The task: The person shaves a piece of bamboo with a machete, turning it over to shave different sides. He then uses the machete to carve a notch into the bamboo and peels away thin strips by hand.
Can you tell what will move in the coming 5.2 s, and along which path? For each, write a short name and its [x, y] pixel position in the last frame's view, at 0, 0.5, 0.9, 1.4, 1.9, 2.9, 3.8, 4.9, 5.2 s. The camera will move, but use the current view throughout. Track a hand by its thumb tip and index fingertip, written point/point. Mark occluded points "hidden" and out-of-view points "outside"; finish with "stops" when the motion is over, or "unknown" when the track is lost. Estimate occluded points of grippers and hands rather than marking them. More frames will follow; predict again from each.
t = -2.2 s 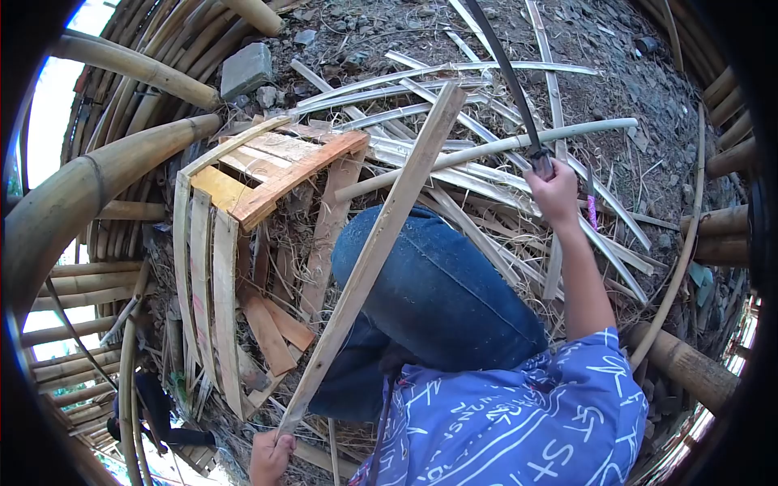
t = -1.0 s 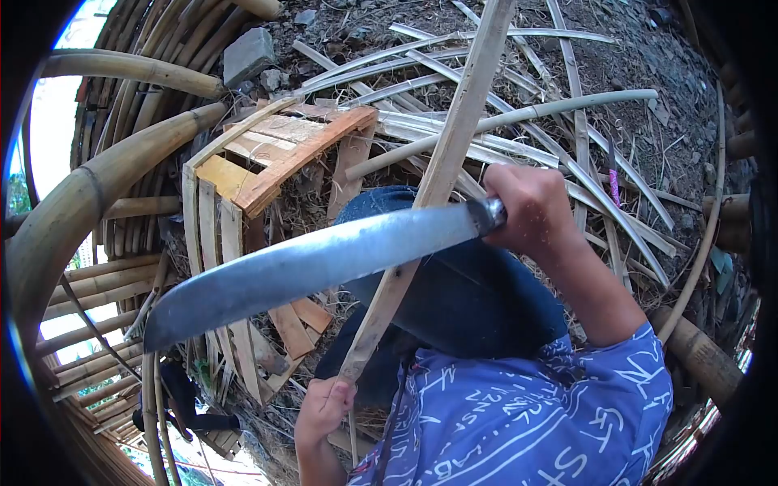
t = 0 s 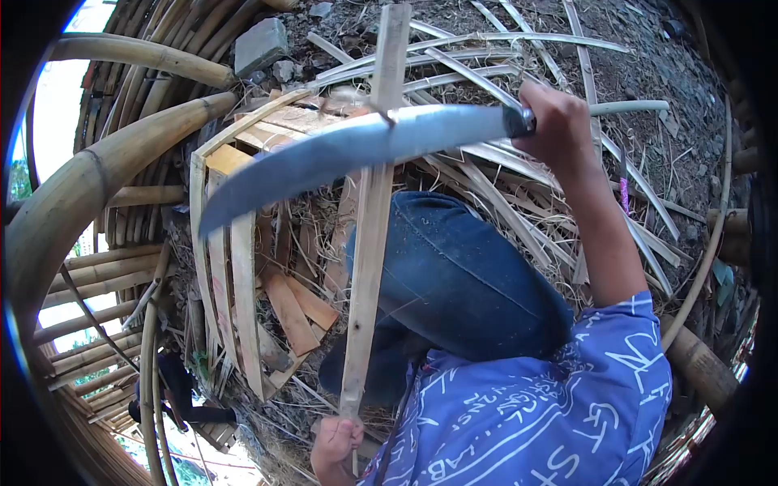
machete: [371, 137] [588, 21] [558, 48] [341, 70] [348, 93] [364, 141] [395, 91] [371, 103] [353, 181]
long flat bamboo slat: [373, 219] [388, 239] [380, 210] [357, 227] [493, 245] [407, 252] stops
left hand: [344, 413]/[355, 431] [348, 437]/[357, 452] [339, 407]/[347, 420] [348, 408]/[340, 422] [340, 422]/[336, 429] [315, 424]/[315, 437] [318, 431]/[316, 441] [325, 429]/[301, 429] [320, 430]/[290, 442]
right hand: [518, 114]/[529, 104] [605, 76]/[614, 83] [574, 147]/[583, 150] [500, 116]/[508, 108] [550, 81]/[557, 89] [535, 157]/[542, 143] [545, 121]/[553, 111] [528, 194]/[535, 182] [519, 194]/[526, 176]

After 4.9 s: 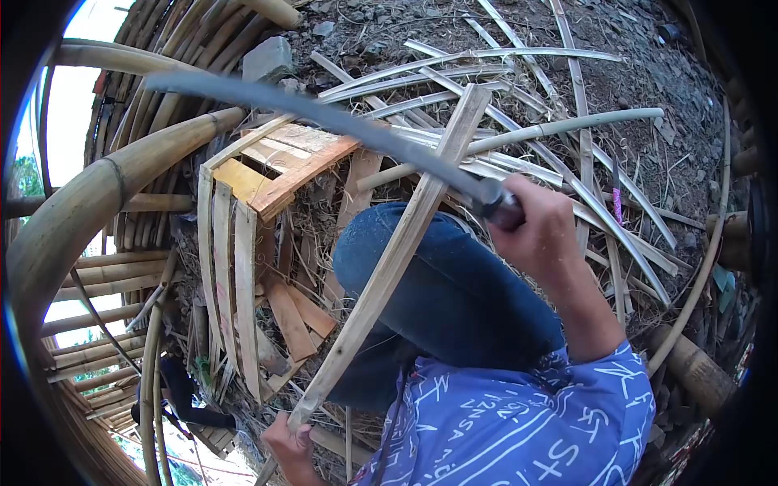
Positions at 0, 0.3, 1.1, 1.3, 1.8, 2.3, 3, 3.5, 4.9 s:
machete: [353, 128] [340, 197] [518, 73] [515, 50] [491, 89] [338, 206] [340, 205] [361, 133] [335, 163]
long flat bamboo slat: [391, 261] [394, 264] [402, 264] [454, 268] [410, 258] [406, 270] [389, 271] [389, 274] [376, 272]
left hand: [311, 424]/[290, 425] [307, 426]/[280, 437] [295, 427]/[281, 432] [304, 430]/[286, 432] [319, 418]/[292, 425] [320, 416]/[286, 433] [317, 408]/[286, 423] [319, 421]/[290, 429] [290, 432]/[281, 446]
right hand: [498, 207]/[504, 195] [493, 207]/[498, 189] [560, 158]/[565, 159] [551, 167]/[556, 171] [507, 212]/[521, 205] [487, 234]/[489, 215] [483, 234]/[486, 221] [495, 172]/[499, 163] [480, 186]/[483, 172]

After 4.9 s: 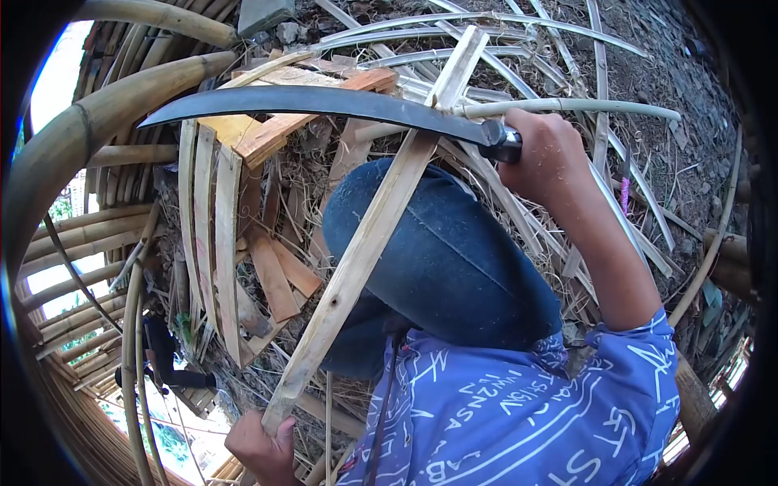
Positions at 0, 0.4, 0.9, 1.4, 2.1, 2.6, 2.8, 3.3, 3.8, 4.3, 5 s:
machete: [340, 102] [398, 35] [551, 51] [379, 76] [561, 44] [402, 57] [376, 99] [523, 92] [432, 33] [365, 16] [380, 17]
long flat bamboo slat: [374, 231] [373, 238] [404, 223] [389, 233] [332, 226] [370, 215] [380, 232] [365, 221] [382, 229] [375, 240] [375, 241]
left hand: [274, 410]/[265, 426] [271, 415]/[267, 424] [282, 416]/[255, 422] [268, 414]/[247, 415] [275, 426]/[253, 426] [262, 409]/[245, 412] [263, 418]/[240, 413] [266, 420]/[248, 416] [269, 422]/[250, 414] [288, 431]/[267, 429] [292, 434]/[279, 438]
right hand: [508, 148]/[512, 133] [539, 107]/[545, 103] [563, 144]/[567, 144] [547, 155]/[553, 142] [594, 120]/[594, 113] [555, 161]/[554, 141] [541, 158]/[548, 143] [565, 168]/[567, 155] [530, 151]/[532, 133] [510, 115]/[518, 108] [512, 97]/[521, 95]

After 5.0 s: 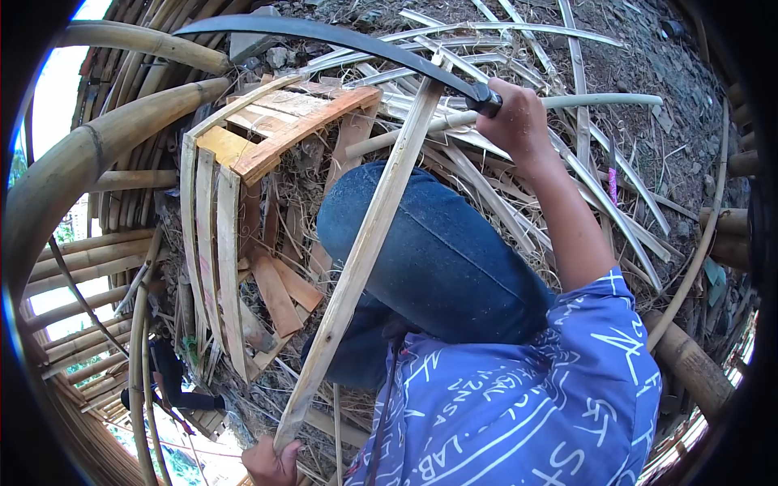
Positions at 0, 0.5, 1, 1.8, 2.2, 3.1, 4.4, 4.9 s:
machete: [353, 40] [571, 53] [398, 58] [513, 74] [521, 59] [334, 135] [516, 146] [348, 112]
long flat bamboo slat: [365, 249] [389, 261] [381, 262] [365, 255] [362, 236] [396, 218] [409, 218] [401, 240]
left hand: [293, 436]/[280, 441] [284, 448]/[276, 442] [274, 446]/[263, 450] [268, 440]/[261, 436] [282, 420]/[274, 428] [338, 385]/[317, 403] [312, 410]/[302, 409] [314, 426]/[308, 426]
right hand: [480, 101]/[489, 98] [551, 130]/[554, 137] [526, 151]/[528, 140] [544, 159]/[547, 159] [507, 158]/[518, 165] [492, 146]/[498, 133] [511, 155]/[513, 146] [506, 132]/[509, 117]

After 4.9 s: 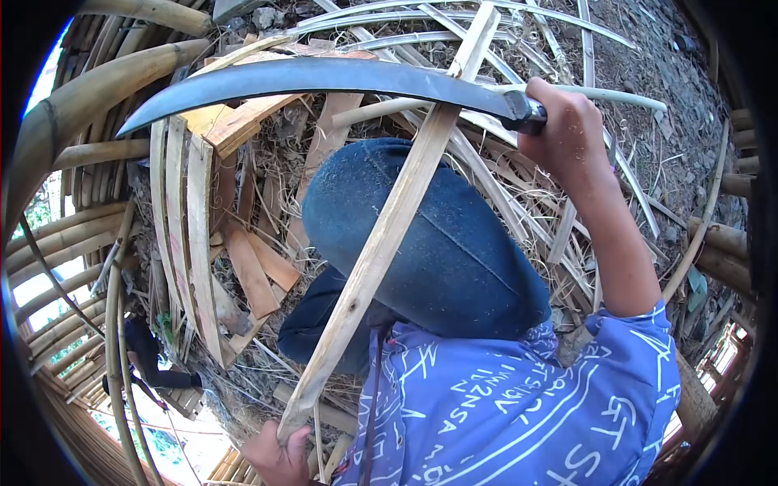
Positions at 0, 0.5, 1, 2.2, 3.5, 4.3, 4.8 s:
machete: [346, 75] [560, 54] [572, 42] [561, 47] [523, 23] outside [539, 28]
long flat bamboo slat: [393, 222] [395, 221] [380, 201] [335, 199] [338, 187] [345, 220] [358, 230]
left hand: [301, 427]/[294, 426] [292, 432]/[282, 438] [279, 424]/[271, 432] [269, 424]/[263, 421] [272, 422]/[265, 430] [273, 439]/[264, 438] [272, 439]/[268, 445]
right hand: [527, 118]/[533, 102] [585, 90]/[587, 88] [569, 122]/[568, 111] [539, 135]/[542, 137] [551, 126]/[560, 128] [520, 69]/[523, 69] [561, 120]/[565, 123]

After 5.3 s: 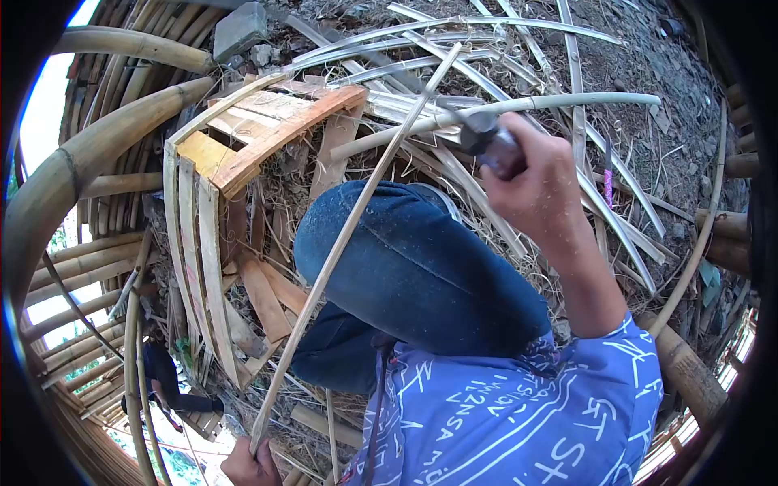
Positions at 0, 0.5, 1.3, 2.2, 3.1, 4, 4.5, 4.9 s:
machete: [395, 70] [391, 53] [507, 19] [516, 32] [577, 18] [423, 14] [286, 188] [302, 108]
long flat bamboo slat: [343, 237] [327, 267] [354, 213] [361, 242] [395, 261] [365, 209] [396, 215] [398, 216]
left hand: [263, 437]/[253, 438] [249, 446]/[238, 443] [303, 409]/[297, 421] [297, 422]/[291, 422] [290, 428]/[282, 424] [304, 397]/[309, 411] [321, 402]/[318, 419] [324, 407]/[324, 421]
right hand: [496, 151]/[496, 138] [503, 115]/[507, 110] [492, 154]/[501, 161] [539, 108]/[544, 110] [522, 91]/[537, 96] [501, 159]/[501, 141] [482, 168]/[485, 142] [494, 119]/[505, 99]

